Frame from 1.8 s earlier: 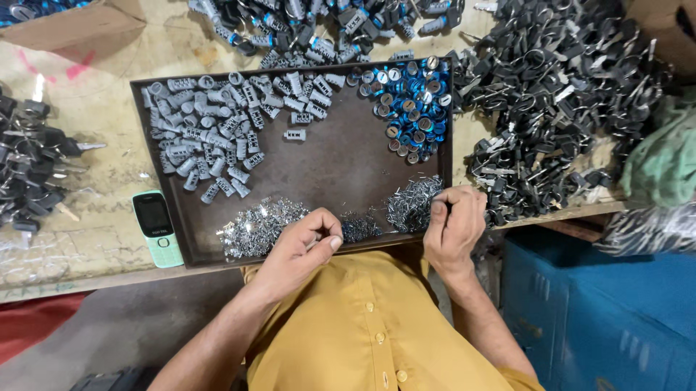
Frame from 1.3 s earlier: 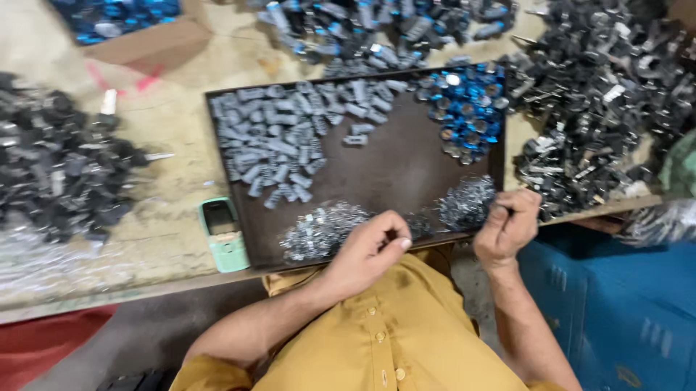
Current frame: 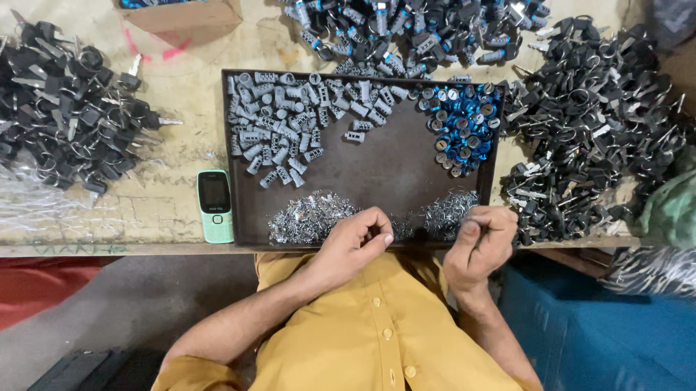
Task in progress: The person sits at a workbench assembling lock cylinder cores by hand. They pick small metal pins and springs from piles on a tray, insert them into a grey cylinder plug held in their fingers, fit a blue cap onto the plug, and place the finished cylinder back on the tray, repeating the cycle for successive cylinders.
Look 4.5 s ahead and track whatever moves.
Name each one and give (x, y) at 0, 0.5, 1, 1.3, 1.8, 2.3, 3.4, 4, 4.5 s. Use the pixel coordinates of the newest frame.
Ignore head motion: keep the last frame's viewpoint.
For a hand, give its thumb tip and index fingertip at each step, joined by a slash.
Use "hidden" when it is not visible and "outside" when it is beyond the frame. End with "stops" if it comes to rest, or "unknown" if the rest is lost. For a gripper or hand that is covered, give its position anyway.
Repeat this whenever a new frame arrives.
grey cylinder plug: (362, 125) (362, 125) (362, 125) (362, 125) (362, 125) (362, 125) (388, 207) (387, 215) (386, 221)
left hand: (390, 239)/(383, 239) (364, 205)/(367, 212) (378, 205)/(383, 210) (389, 212)/(387, 214) (374, 193)/(370, 199) (377, 202)/(372, 208) (364, 208)/(362, 214) (367, 213)/(362, 215) (372, 225)/(357, 221)
right hand: (470, 217)/(474, 220) (373, 210)/(385, 209) (388, 209)/(399, 205) (391, 218)/(403, 216) (431, 135)/(435, 122) (438, 132)/(437, 124) (385, 210)/(393, 199) (384, 216)/(383, 204) (385, 216)/(382, 208)

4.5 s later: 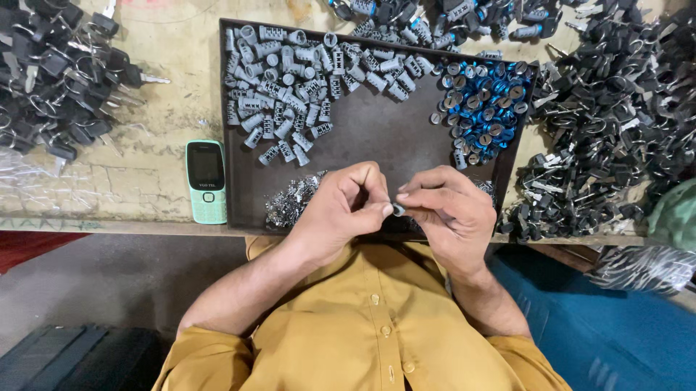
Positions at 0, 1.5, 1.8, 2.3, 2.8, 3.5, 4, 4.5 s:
grey cylinder plug: (399, 209) (395, 199) (392, 198) (364, 199) (389, 194) (392, 197) (395, 198) (406, 201)
blue metal cap: hidden hidden hidden (439, 117) (398, 191) (403, 194) (406, 195) (418, 199)
left hand: (391, 214)/(374, 208) (386, 215)/(394, 198) (385, 217)/(385, 203) (364, 198)/(363, 190) (392, 205)/(385, 195) (402, 217)/(405, 168) (403, 199)/(407, 190) (417, 203)/(420, 193)
right hand: (404, 204)/(404, 196) (389, 199)/(413, 198) (389, 194)/(409, 195) (432, 134)/(437, 118) (403, 200)/(399, 175) (387, 228)/(402, 197) (567, 127)/(579, 105) (615, 162)/(628, 145)

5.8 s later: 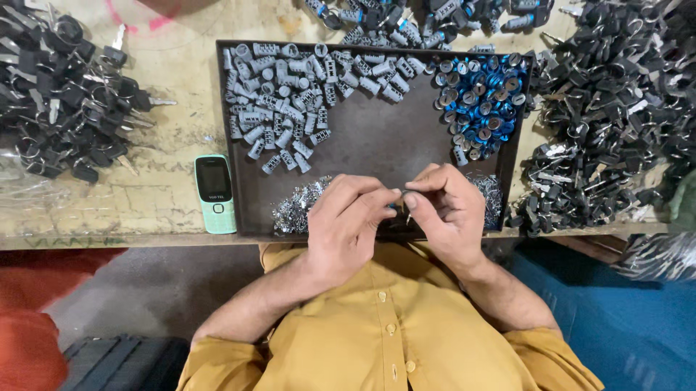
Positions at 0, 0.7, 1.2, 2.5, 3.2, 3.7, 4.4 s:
grey cylinder plug: hidden (368, 200) (390, 219) (378, 132) (373, 110) stops
blue metal cap: (391, 206) (378, 200) (398, 220) (389, 135) (385, 113) stops
black-headed keys on a ring: (407, 204) (428, 225) (426, 223) hidden (403, 118) stops
left hand: (388, 208)/(393, 189) (372, 205)/(382, 196) (387, 216)/(402, 217) (327, 192)/(312, 169) (306, 200)/(303, 195) (360, 246)/(361, 243) (363, 219)/(358, 221)
right hand: (408, 197)/(413, 191) (404, 232)/(395, 198) (381, 238)/(410, 209) (391, 151)/(376, 121) (349, 206)/(344, 198) (366, 252)/(369, 245) (422, 218)/(416, 208)

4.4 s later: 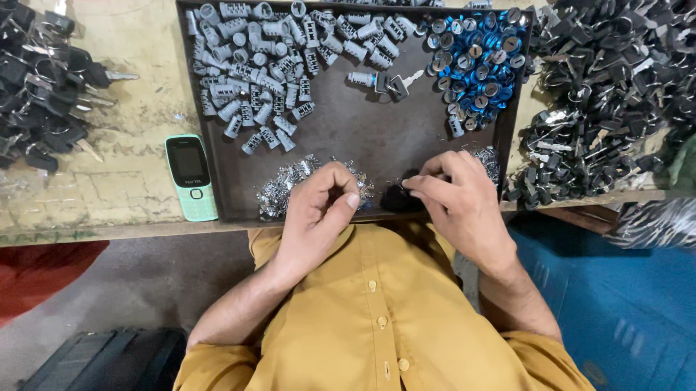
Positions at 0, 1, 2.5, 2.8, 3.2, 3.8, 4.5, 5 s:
left hand: (354, 198)/(349, 201) (360, 199)/(355, 201) (396, 201)/(389, 201) (395, 196)/(391, 199) (402, 196)/(398, 198) (409, 201)/(403, 204) (393, 199)/(394, 202) (381, 194)/(377, 195)
right hand: (417, 195)/(411, 184) (415, 160)/(421, 150) (407, 201)/(409, 196) (449, 183)/(447, 170) (494, 185)/(497, 180) (468, 187)/(466, 187) (405, 202)/(416, 199) (394, 195)/(399, 182)

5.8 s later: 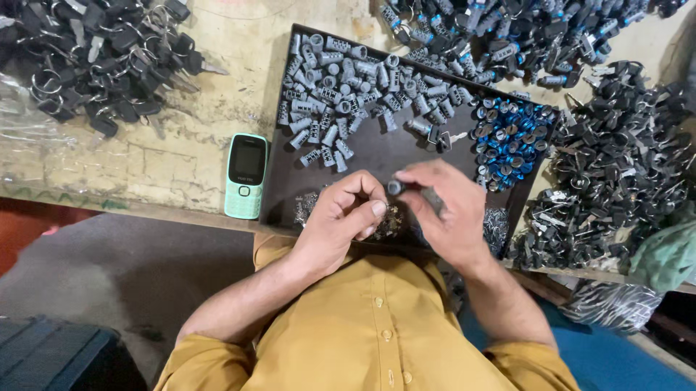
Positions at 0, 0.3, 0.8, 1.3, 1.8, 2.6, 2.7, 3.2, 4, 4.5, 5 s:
grey cylinder plug: (419, 127) (419, 127) (419, 127) (419, 127) (419, 127) (419, 127) (419, 127) (419, 127) (419, 127) (419, 127) (426, 192)
grey cylinder plug: (396, 188) (423, 219) (431, 233) (428, 240) (433, 223) (411, 224) (414, 227) (446, 236) (428, 240) (397, 212) (396, 205)
blue metal cap: (430, 131) (430, 131) (430, 131) (430, 131) (430, 131) (430, 131) (430, 131) (430, 131) (430, 131) (430, 131) (428, 187)
blue metal cap: hidden hidden hidden hidden hidden (513, 143) (515, 141) (456, 230) (434, 241) (403, 209) (403, 205)
black-headed keys on a ring: (443, 139) (443, 139) (443, 139) (443, 139) (443, 139) (443, 139) (443, 139) (443, 139) (443, 139) (443, 139) (438, 181)
left hand: (383, 205)/(376, 211) (410, 220)/(403, 224) (421, 236)/(411, 233) (424, 240)/(408, 238) (430, 234)/(431, 230) (413, 229)/(414, 222) (416, 234)/(417, 229) (446, 247)/(442, 236) (434, 245)/(433, 216) (400, 215)/(405, 206) (397, 214)/(407, 201)
right hand: (405, 188)/(406, 171) (423, 218)/(429, 205) (429, 229)/(441, 221) (439, 234)/(443, 231) (416, 239)/(440, 228) (520, 148)/(522, 136) (522, 147)/(524, 135) (454, 235)/(452, 222) (434, 268)/(441, 239) (444, 203)/(472, 158) (447, 193)/(458, 177)

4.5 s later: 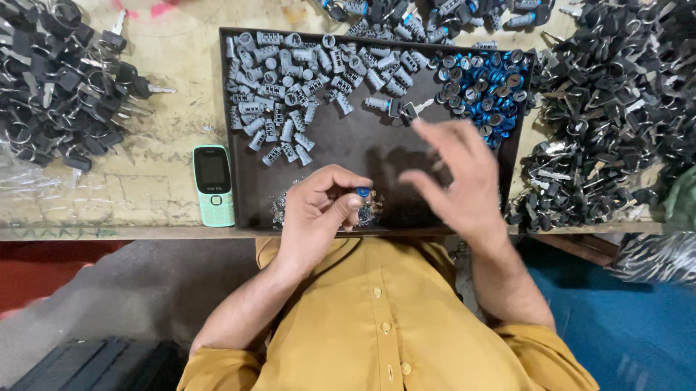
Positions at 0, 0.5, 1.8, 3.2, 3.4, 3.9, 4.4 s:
grey cylinder plug: (376, 103) (389, 171) hidden hidden hidden hidden hidden
grey cylinder plug: (358, 197) (349, 189) hidden (373, 210) (378, 219) (363, 208) (367, 209)
blue metal cap: (389, 105) (389, 165) hidden hidden hidden hidden hidden
blue metal cap: (363, 192) (356, 189) hidden (382, 211) (386, 221) (373, 212) (379, 207)
black-headed keys on a ring: (407, 111) (402, 157) hidden hidden hidden hidden hidden
black-headed keys on a ring: hidden hidden (398, 203) (412, 213) (418, 223) (396, 211) (393, 205)
left hand: (360, 199)/(365, 189) (353, 199)/(358, 184) (356, 218)/(381, 194) (367, 207)/(383, 205) (375, 214)/(390, 213) (374, 216)/(376, 203) (375, 217)/(375, 192)
right hand: (405, 178)/(420, 126) (402, 168)/(406, 149) (399, 209)/(409, 184) (377, 216)/(388, 196) (376, 223)/(391, 204) (401, 219)/(392, 195) (378, 219)/(373, 170)

